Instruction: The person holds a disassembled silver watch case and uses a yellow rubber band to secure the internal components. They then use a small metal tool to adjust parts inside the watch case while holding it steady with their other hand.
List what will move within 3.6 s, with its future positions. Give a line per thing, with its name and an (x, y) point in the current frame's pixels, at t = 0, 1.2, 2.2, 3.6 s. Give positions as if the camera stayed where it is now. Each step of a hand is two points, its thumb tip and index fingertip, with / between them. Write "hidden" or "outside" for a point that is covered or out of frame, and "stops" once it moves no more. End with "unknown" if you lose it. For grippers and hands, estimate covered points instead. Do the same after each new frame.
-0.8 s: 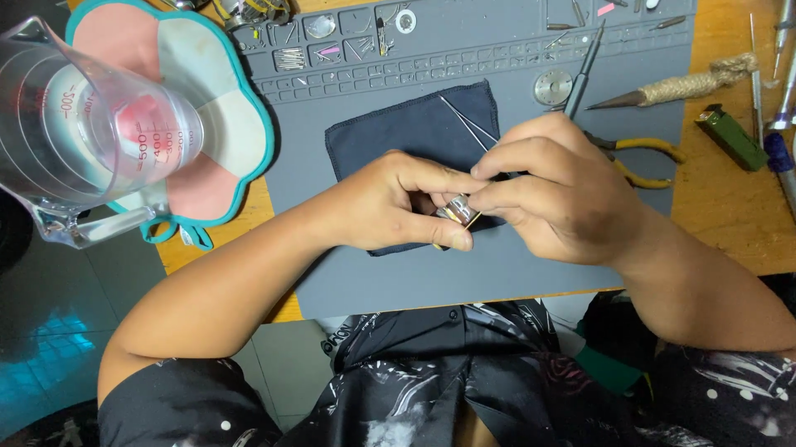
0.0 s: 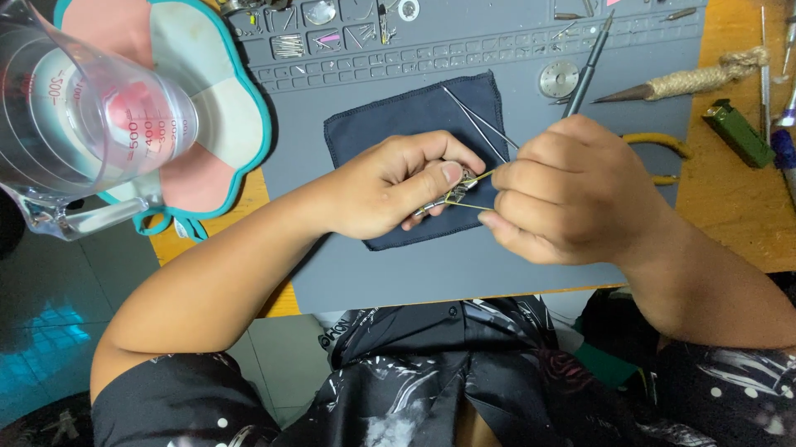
silver watch case: (450, 190) (432, 165) (442, 144) (438, 115)
yellow rubber band: (476, 194) (474, 207) (455, 183) (479, 154)
left hand: (458, 172)/(480, 176) (460, 164)/(456, 165) (425, 115)/(446, 152) (446, 138)/(435, 124)
right hand: (480, 210)/(517, 204) (489, 253)/(507, 249) (453, 217)/(499, 210) (482, 176)/(518, 186)

